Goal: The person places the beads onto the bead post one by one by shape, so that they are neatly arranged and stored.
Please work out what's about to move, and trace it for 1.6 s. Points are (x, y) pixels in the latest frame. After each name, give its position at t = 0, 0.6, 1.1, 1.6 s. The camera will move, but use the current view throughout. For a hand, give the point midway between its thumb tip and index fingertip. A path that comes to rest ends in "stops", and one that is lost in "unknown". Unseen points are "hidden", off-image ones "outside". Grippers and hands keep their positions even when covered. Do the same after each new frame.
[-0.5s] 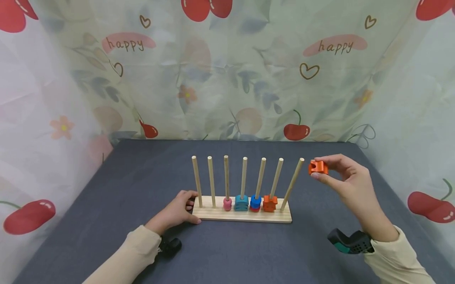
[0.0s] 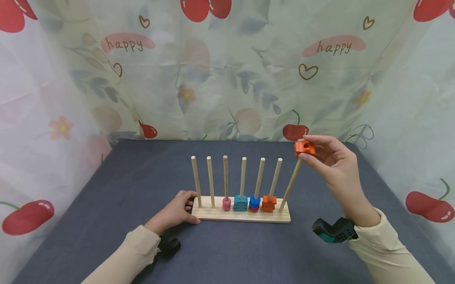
orange star-shaped bead: (304, 148) (282, 156) (278, 169) (273, 187)
right hand: (300, 148) (278, 155) (276, 165) (270, 184)

